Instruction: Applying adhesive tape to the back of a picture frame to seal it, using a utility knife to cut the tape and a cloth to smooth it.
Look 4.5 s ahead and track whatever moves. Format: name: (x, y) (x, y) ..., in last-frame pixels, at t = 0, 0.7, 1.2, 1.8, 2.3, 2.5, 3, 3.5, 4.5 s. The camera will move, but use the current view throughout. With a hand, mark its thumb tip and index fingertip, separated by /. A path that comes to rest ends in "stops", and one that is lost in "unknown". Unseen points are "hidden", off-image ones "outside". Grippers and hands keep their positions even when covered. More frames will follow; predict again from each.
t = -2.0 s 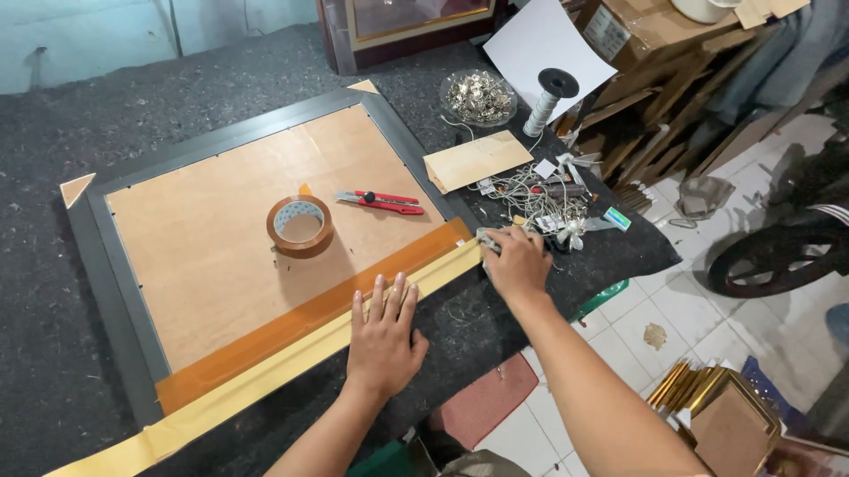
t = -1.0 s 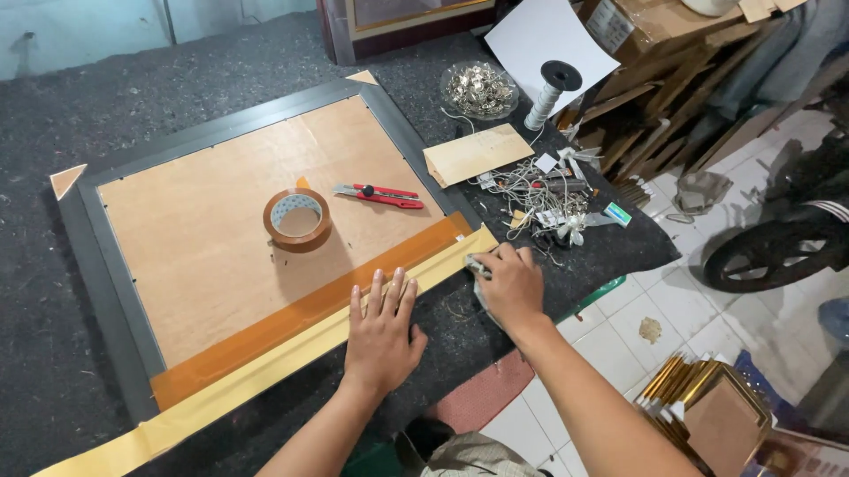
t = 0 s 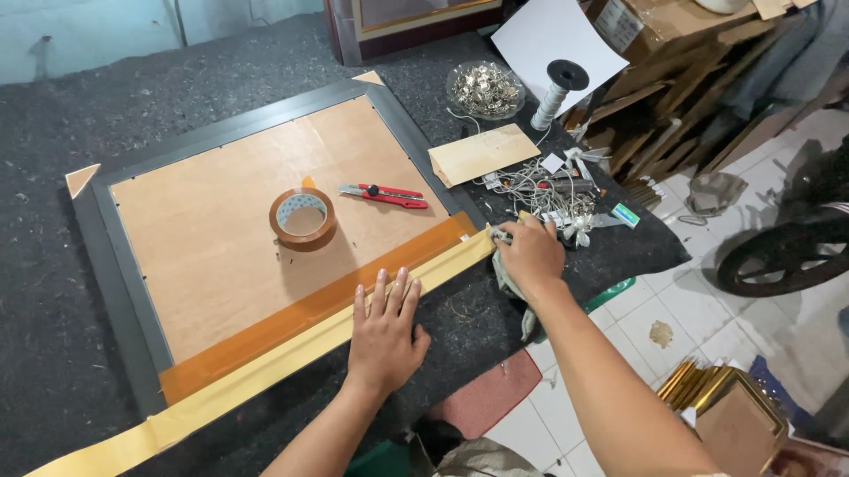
grey cloth rag: (503, 265) (465, 255) (360, 338) (433, 290) (315, 352) (283, 374) (439, 280) (281, 366) (187, 408)
left hand: (419, 330)/(418, 282) (416, 327)/(412, 292) (306, 407)/(279, 363) (267, 438)/(226, 399) (262, 438)/(223, 400) (263, 437)/(214, 402) (269, 437)/(223, 402) (249, 451)/(207, 425) outside/(167, 466)
right hand: (498, 241)/(501, 232) (459, 253)/(459, 237) (312, 344)/(314, 333) (423, 273)/(427, 259) (270, 369)/(272, 355) (237, 398)/(237, 384) (433, 286)/(431, 273) (247, 391)/(236, 382) (178, 419)/(170, 407)

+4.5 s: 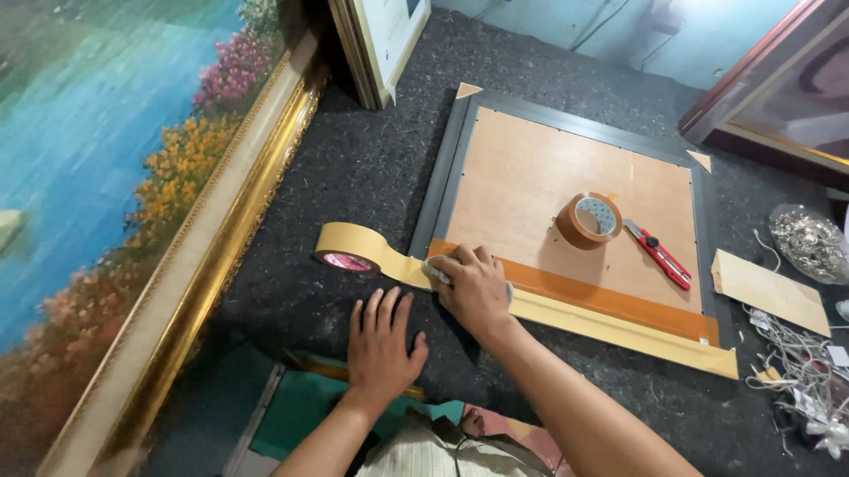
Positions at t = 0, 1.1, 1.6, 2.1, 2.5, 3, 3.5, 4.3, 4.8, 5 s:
grey cloth rag: (440, 273) (442, 284) (420, 280) (409, 267) (409, 280) (546, 318) (453, 267) (607, 326) (682, 377) (689, 353)
left hand: (421, 333)/(410, 295) (418, 335)/(406, 304) (417, 338)/(409, 301) (420, 337)/(411, 302) (418, 336)/(409, 306) (436, 327)/(440, 285) (432, 324)/(429, 299) (489, 337)/(509, 289) (494, 336)/(522, 292) (497, 339)/(522, 293)
right hand: (432, 275)/(432, 264) (402, 293)/(397, 283) (422, 291)/(411, 275) (403, 268)/(405, 260) (408, 286)/(402, 274) (534, 310)/(534, 298) (421, 266)/(417, 257) (597, 327)/(600, 312) (685, 344)/(691, 344) (684, 343)/(688, 344)

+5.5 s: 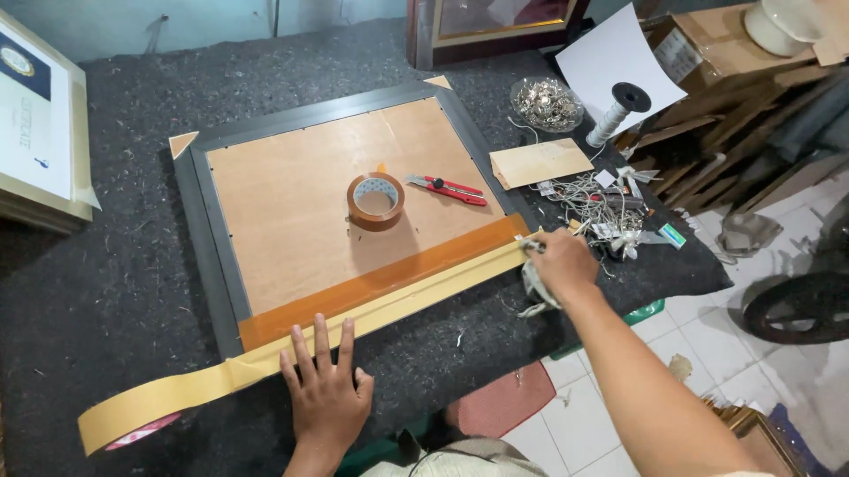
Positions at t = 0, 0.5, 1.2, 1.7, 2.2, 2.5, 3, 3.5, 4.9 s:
grey cloth rag: (535, 278) (470, 297) (323, 345) (316, 347) (263, 353) (264, 367) (268, 369) (294, 355) (443, 298)
left hand: (361, 375)/(348, 321) (352, 381)/(337, 339) (291, 421)/(264, 394) (256, 439)/(235, 418) (255, 438)/(231, 417) (256, 437)/(233, 418) (255, 440)/(231, 417) (255, 438)/(235, 415) (365, 365)/(343, 319)
right hand: (526, 247)/(528, 242) (424, 300)/(427, 293) (300, 358)/(310, 343) (271, 372)/(268, 358) (231, 385)/(212, 381) (234, 405)/(217, 396) (245, 397)/(226, 391) (285, 368)/(275, 354) (431, 283)/(442, 281)

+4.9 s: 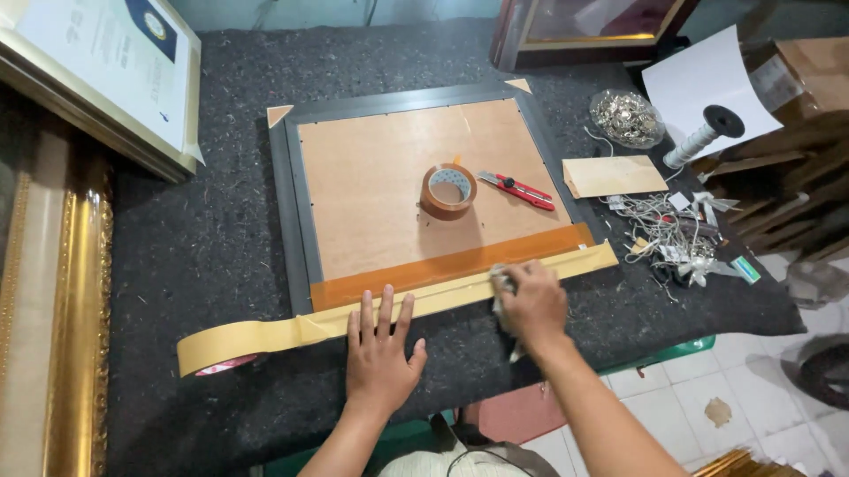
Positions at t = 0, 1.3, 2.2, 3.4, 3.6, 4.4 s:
grey cloth rag: (503, 291) (566, 273) (608, 290) (481, 305) (416, 316) (352, 332)
left hand: (422, 342)/(410, 295) (494, 317)/(507, 278) (494, 317)/(503, 279) (420, 340)/(425, 313) (352, 367)/(353, 338) (313, 389)/(306, 371)
right hand: (493, 275)/(502, 275) (559, 260)/(563, 261) (609, 266)/(613, 264) (435, 299)/(443, 294) (369, 321)/(374, 314) (320, 358)/(307, 352)

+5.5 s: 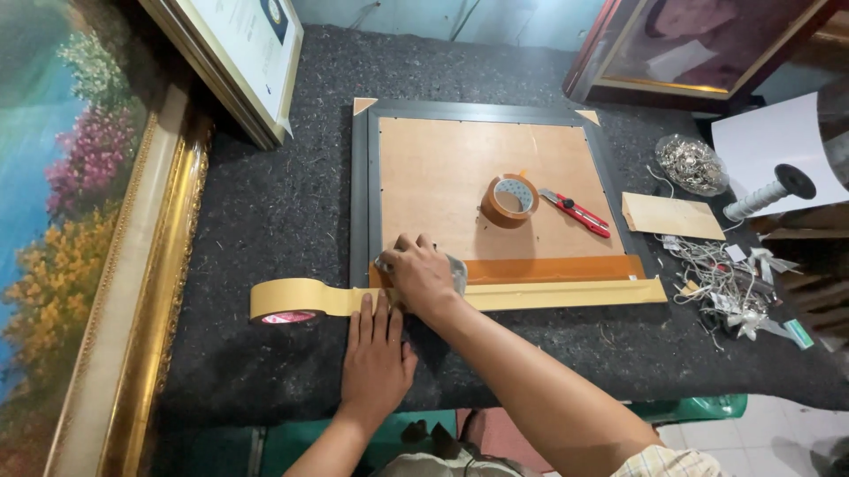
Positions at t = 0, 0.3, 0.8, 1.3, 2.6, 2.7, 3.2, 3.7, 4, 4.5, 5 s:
grey cloth rag: (431, 272) (441, 283) (572, 303) (583, 306) (639, 290) (636, 282) (626, 313) (628, 322) (541, 312) (416, 295) (481, 296)
left hand: (410, 344)/(399, 307) (405, 345)/(397, 301) (416, 344)/(407, 303) (459, 343)/(466, 300) (554, 341)/(560, 291) (554, 342)/(559, 292) (552, 342)/(558, 293) (548, 338)/(553, 299) (480, 347)/(490, 323) (370, 368)/(366, 343) (369, 363)/(366, 342)
right hand: (391, 268)/(383, 261) (414, 284)/(413, 282) (533, 275)/(536, 276) (596, 281)/(591, 274) (655, 262)/(651, 260) (654, 254)/(650, 253) (640, 296)/(645, 298) (599, 295)/(605, 292) (494, 303)/(498, 301) (363, 307)/(357, 301) (449, 315)/(438, 299)

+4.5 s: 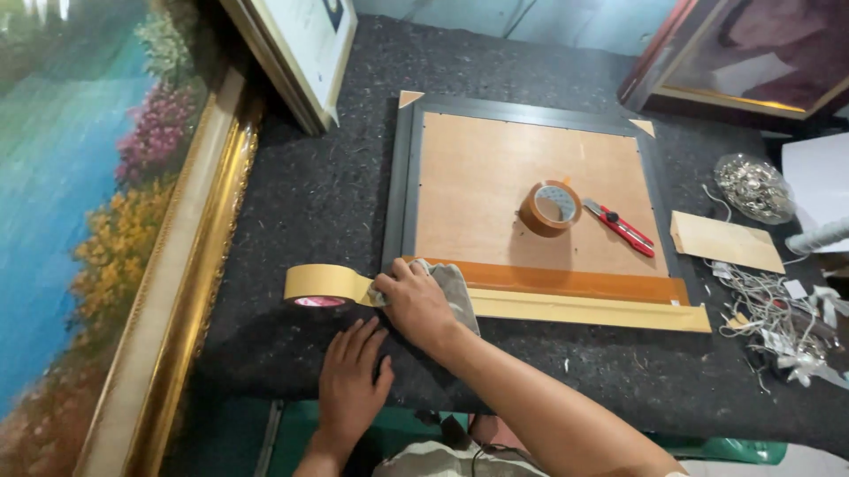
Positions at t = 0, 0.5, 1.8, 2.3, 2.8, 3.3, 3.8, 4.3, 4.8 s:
grey cloth rag: (440, 291) (506, 301) (707, 319) stops
red utility knife: (621, 228) (621, 228) (615, 216) (561, 282) (380, 328) (373, 329) (369, 338) (365, 370) (365, 346)
yellow tape roll: (318, 286) (318, 286) (318, 286) (318, 286) (316, 279) (319, 272) (321, 273) (318, 274) (277, 303)
left hand: (387, 357)/(386, 333) (387, 353)/(386, 332) (590, 314)/(584, 284) (377, 314)/(369, 295) (339, 271)/(291, 249) (336, 275)/(298, 254) (332, 276)/(296, 255) (330, 279)/(293, 259) (297, 327)/(252, 334)
right hand: (387, 297)/(382, 290) (472, 315)/(462, 298) (614, 227)/(626, 206) (556, 277)/(557, 275) (357, 317)/(376, 321) (351, 311)/(373, 328) (347, 318)/(370, 335) (345, 352)/(364, 369) (347, 334)/(361, 347)

